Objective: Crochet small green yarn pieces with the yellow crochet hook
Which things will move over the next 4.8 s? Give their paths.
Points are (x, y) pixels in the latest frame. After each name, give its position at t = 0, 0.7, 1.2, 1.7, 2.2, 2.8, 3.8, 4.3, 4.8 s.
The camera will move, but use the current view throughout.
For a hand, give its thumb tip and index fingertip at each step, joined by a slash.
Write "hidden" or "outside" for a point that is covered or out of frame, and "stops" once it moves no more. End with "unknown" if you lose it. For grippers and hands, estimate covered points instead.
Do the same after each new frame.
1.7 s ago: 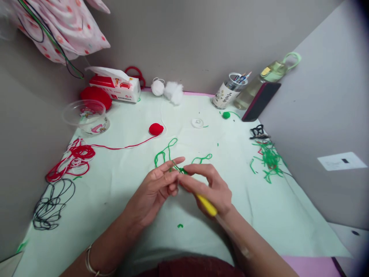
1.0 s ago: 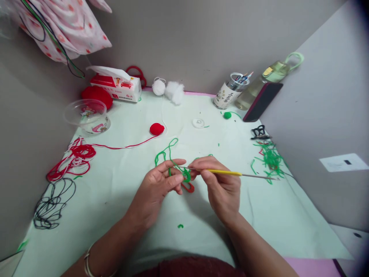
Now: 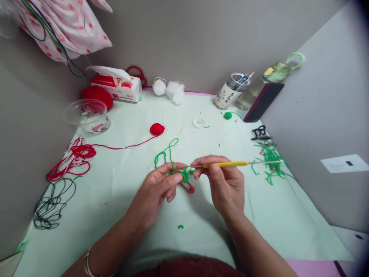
yellow crochet hook: (228, 164) (230, 166) (228, 169) (224, 167) (201, 217) (218, 202) (223, 195) (218, 191) (223, 166)
left hand: (184, 172)/(186, 168) (181, 170)/(183, 169) (183, 171)/(185, 170) (187, 175)/(183, 157) (185, 171)/(183, 160) (186, 174)/(187, 160) (182, 172)/(185, 161) (183, 173)/(186, 162) (185, 174)/(188, 164)
right hand: (212, 162)/(200, 163) (210, 165)/(199, 165) (206, 168)/(195, 168) (200, 168)/(195, 168) (185, 187)/(179, 183) (196, 180)/(186, 176) (195, 180)/(185, 177) (196, 177)/(187, 174) (203, 168)/(194, 170)

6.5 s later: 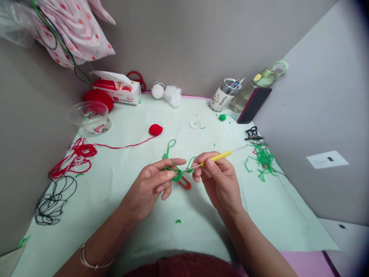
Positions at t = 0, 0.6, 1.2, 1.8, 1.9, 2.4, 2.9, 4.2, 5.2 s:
yellow crochet hook: (218, 158) (278, 249) outside outside outside outside outside outside outside
small green crochet piece: (178, 175) (208, 224) (220, 256) (222, 263) (230, 268) (233, 262) (227, 261) (185, 264) outside
left hand: (179, 171)/(186, 162) (211, 226)/(211, 190) (228, 262)/(217, 218) (241, 276)/(219, 214) outside/(223, 217) (239, 269)/(225, 224) (231, 263)/(216, 220) (204, 271)/(194, 212) outside/(194, 221)
right hand: (204, 160)/(197, 163) (235, 229)/(228, 234) outside outside outside outside/(250, 270) outside outside outside

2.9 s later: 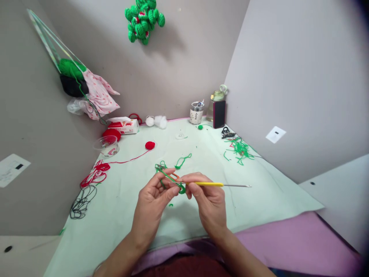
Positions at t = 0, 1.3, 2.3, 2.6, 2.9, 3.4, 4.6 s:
yellow crochet hook: (210, 184) (168, 222) (192, 185) (188, 179) (187, 184) (175, 226) (181, 185)
small green crochet piece: (182, 189) (158, 193) (159, 199) (156, 199) (160, 196) stops
left hand: (180, 184)/(176, 171) (162, 184)/(165, 171) (159, 193)/(164, 174) (157, 192)/(162, 177) (159, 193)/(162, 178) (155, 193)/(161, 179) (157, 193)/(159, 178)
right hand: (189, 181)/(181, 182) (166, 200)/(151, 194) (176, 185)/(166, 189) (179, 180)/(171, 189) (173, 185)/(163, 191) (167, 203)/(151, 199) (168, 186)/(160, 189)

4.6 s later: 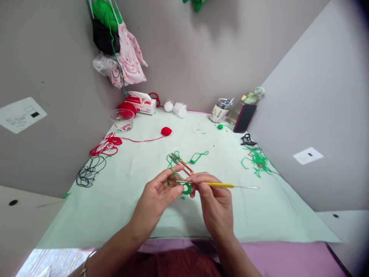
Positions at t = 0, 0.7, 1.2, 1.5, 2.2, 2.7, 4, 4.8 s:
yellow crochet hook: (220, 185) (220, 203) (218, 188) (231, 182) (199, 228) (221, 188) (230, 190) (203, 234)
right hand: (200, 181)/(191, 182) (194, 192)/(183, 190) (197, 185)/(188, 185) (210, 179)/(203, 180) (191, 200)/(178, 195) (202, 185)/(192, 186) (206, 186)/(198, 184) (190, 199)/(181, 194)

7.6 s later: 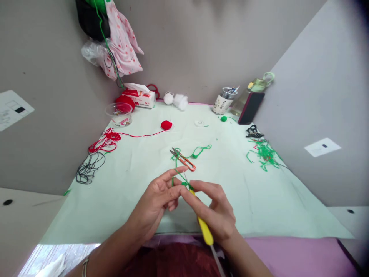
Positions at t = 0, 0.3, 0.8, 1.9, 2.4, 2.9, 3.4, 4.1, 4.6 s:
yellow crochet hook: (204, 228) (226, 181) (208, 228) (221, 185) (231, 188) (233, 196) (231, 182) (209, 230) (213, 211)
left hand: (189, 182)/(187, 167) (188, 183)/(183, 162) (192, 187)/(187, 165) (189, 185)/(189, 171) (184, 184)/(184, 174) (185, 183)/(186, 169) (183, 181)/(185, 173) (187, 185)/(186, 170) (190, 186)/(186, 165)
right hand: (193, 195)/(182, 192) (203, 181)/(194, 183) (192, 194)/(186, 190) (200, 182)/(194, 183) (207, 187)/(196, 186) (204, 189)/(194, 187) (208, 181)/(200, 180) (192, 198)/(180, 194) (191, 188)/(184, 183)

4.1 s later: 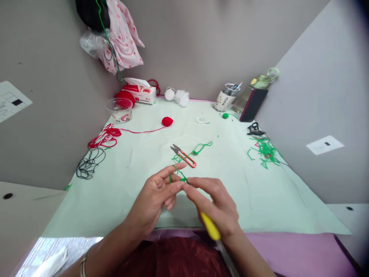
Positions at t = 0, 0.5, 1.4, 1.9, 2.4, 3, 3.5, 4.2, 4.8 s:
yellow crochet hook: (210, 225) (214, 207) (234, 181) (228, 175) (234, 176) (220, 181) (221, 173) (230, 177) (233, 183)
right hand: (194, 194)/(181, 190) (193, 184)/(186, 179) (208, 182)/(198, 179) (208, 179)/(198, 179) (211, 174)/(203, 175) (201, 178)/(194, 179) (207, 175)/(197, 178) (211, 178)/(200, 178) (210, 182)/(199, 182)

